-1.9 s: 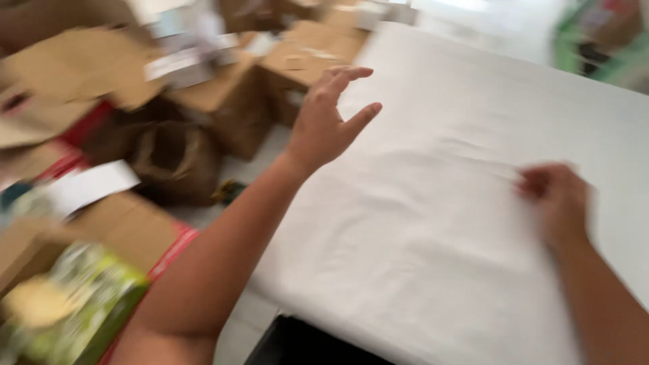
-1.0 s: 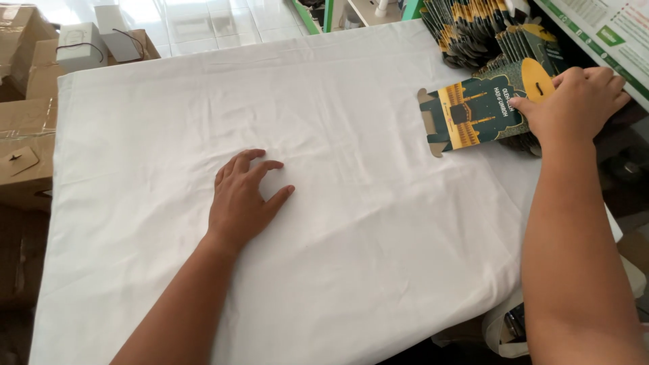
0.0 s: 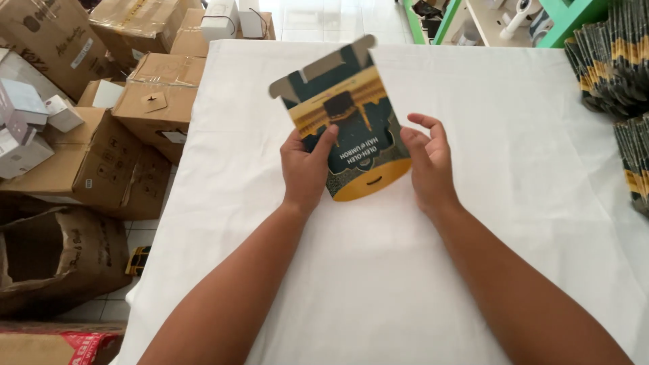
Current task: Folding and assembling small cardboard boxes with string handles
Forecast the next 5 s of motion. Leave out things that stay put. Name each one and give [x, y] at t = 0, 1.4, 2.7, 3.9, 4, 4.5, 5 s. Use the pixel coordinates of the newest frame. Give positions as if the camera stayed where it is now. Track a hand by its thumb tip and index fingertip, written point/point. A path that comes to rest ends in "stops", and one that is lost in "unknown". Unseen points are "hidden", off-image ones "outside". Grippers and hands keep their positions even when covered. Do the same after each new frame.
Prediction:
green and yellow cardboard gift box with string handle: [345, 124] [382, 151] [396, 161] [384, 180] [385, 176] [389, 167] [387, 167]
left hand: [342, 127]/[337, 128] [401, 199]/[354, 108] [377, 177]/[371, 150] [351, 159]/[370, 130] [367, 172]/[386, 134] [392, 213]/[387, 171] [383, 205]/[380, 182]
right hand: [403, 128]/[409, 121] [374, 195]/[393, 132] [390, 171]/[401, 145] [419, 204]/[432, 166] [407, 204]/[418, 168] [389, 204]/[392, 175] [398, 205]/[406, 176]

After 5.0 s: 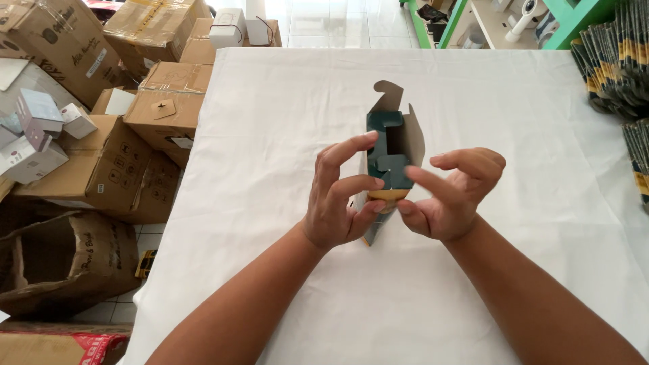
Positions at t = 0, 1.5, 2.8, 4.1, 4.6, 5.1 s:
green and yellow cardboard gift box with string handle: [388, 167] [394, 160] [388, 155] [398, 145] stops
left hand: [384, 204]/[381, 181] [399, 205]/[397, 176] [397, 201]/[387, 175] [383, 162]/[378, 148] stops
right hand: [399, 205]/[407, 175] [421, 194]/[405, 160] [402, 193]/[400, 171] [396, 145]/[399, 153] [398, 147]/[402, 159] [393, 154]/[404, 164]

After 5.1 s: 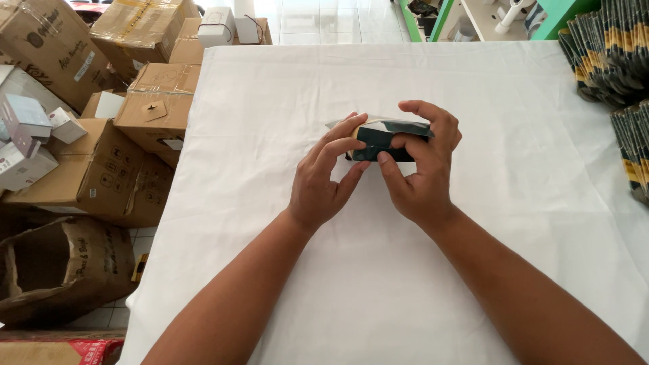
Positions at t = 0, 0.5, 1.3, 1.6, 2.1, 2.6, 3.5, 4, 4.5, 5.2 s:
green and yellow cardboard gift box with string handle: [387, 140] [383, 138] [361, 139] [362, 138] [363, 144] [362, 141] [368, 142] [367, 146] [376, 154] [380, 165]
left hand: [369, 158]/[365, 144] [369, 158]/[374, 137] [374, 162]/[367, 156] [374, 160]/[366, 156] [373, 161]/[367, 148] [369, 156]/[359, 158] [341, 155]/[340, 136] [341, 157]/[335, 131] [366, 177]/[345, 108] [391, 212]/[369, 160]
right hand: [379, 150]/[391, 160] [374, 150]/[387, 140] [378, 153]/[378, 137] [379, 151]/[380, 141] [376, 156]/[371, 141] [372, 166]/[385, 138] [398, 158]/[406, 130] [398, 161]/[408, 124] [373, 213]/[398, 135] [396, 159]/[396, 110]

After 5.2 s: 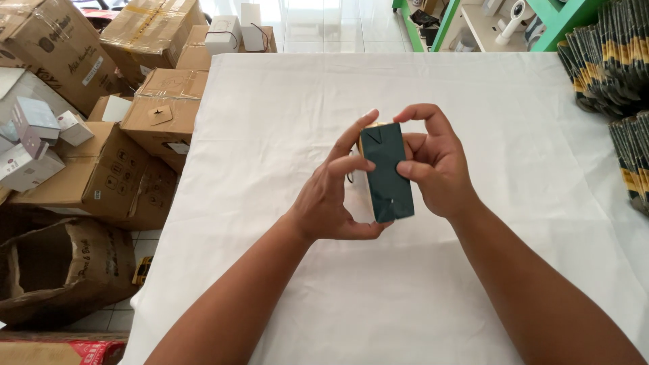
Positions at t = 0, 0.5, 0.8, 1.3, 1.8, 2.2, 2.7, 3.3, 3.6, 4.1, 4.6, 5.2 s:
green and yellow cardboard gift box with string handle: [385, 170] [372, 168] [383, 172] [362, 146] [367, 148] [369, 148] [364, 146] [363, 149] [385, 150] stops
left hand: [395, 217]/[375, 166] [379, 205]/[362, 162] [383, 208]/[379, 166] [375, 192]/[371, 161] [381, 189]/[367, 158] [383, 189]/[371, 160] [385, 185]/[371, 155] [388, 177]/[363, 151] [379, 170]/[353, 130] [368, 162]/[349, 141] [370, 167]/[362, 154] [369, 178]/[374, 147]
right hand: [401, 165]/[401, 118] [385, 167]/[388, 118] [391, 165]/[391, 125] [368, 167]/[392, 146] [382, 149]/[403, 137] [390, 143]/[412, 134] [389, 145]/[389, 138] [350, 185]/[378, 128] [382, 168]/[420, 123] [396, 177]/[424, 131] [397, 176]/[420, 141] [400, 181]/[399, 140]

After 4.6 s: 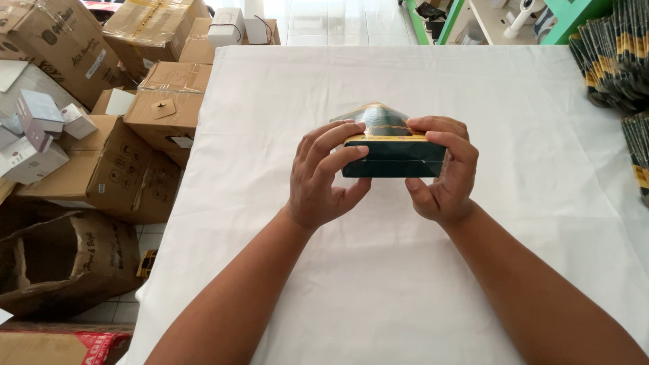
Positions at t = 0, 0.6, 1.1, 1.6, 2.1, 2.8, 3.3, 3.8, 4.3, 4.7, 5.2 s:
green and yellow cardboard gift box with string handle: [389, 145] [387, 145] [357, 82] [410, 124] [376, 143] [377, 143] [380, 143] [384, 142] [383, 145] [385, 145] [380, 130]
left hand: [376, 161]/[368, 148] [374, 172]/[380, 140] [347, 133]/[312, 98] [386, 159]/[343, 110] [396, 172]/[352, 118] [389, 168]/[358, 126] [386, 157]/[380, 128] [371, 147]/[373, 131] [367, 153]/[357, 137] [367, 153]/[351, 135] [364, 150]/[367, 121]
right hand: [403, 171]/[428, 135] [407, 176]/[407, 133] [399, 170]/[407, 166] [418, 140]/[439, 110] [437, 158]/[414, 117] [391, 98]/[389, 105] [397, 141]/[402, 121] [396, 146]/[401, 126] [384, 153]/[380, 137] [411, 141]/[424, 131] [390, 185]/[420, 129]

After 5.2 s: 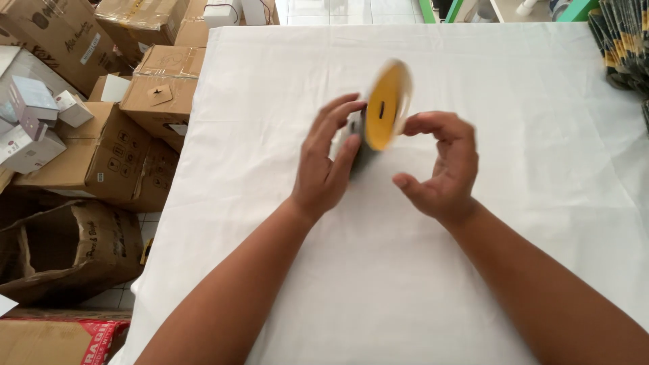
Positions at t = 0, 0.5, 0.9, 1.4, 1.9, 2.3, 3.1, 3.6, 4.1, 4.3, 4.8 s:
green and yellow cardboard gift box with string handle: [379, 117] [379, 145] [378, 147] [384, 137] [378, 146] [367, 146] [377, 149] [395, 158] [388, 166] [385, 169] [404, 171]
left hand: [363, 139]/[366, 107] [378, 146]/[365, 114] [368, 135]/[356, 121] [372, 136]/[364, 123] [381, 140]/[360, 139] [361, 129]/[350, 139] [326, 126]/[359, 140] [406, 183]/[393, 127] [392, 176]/[391, 134] [393, 178]/[393, 135] [390, 173]/[375, 126]
right hand: [391, 176]/[423, 116] [423, 124]/[420, 92] [417, 127]/[400, 112] [418, 129]/[405, 114] [388, 143]/[407, 142] [417, 131]/[380, 126] [388, 141]/[389, 138] [428, 113]/[409, 128] [402, 149]/[395, 138] [405, 142]/[407, 143] [447, 110]/[438, 100]

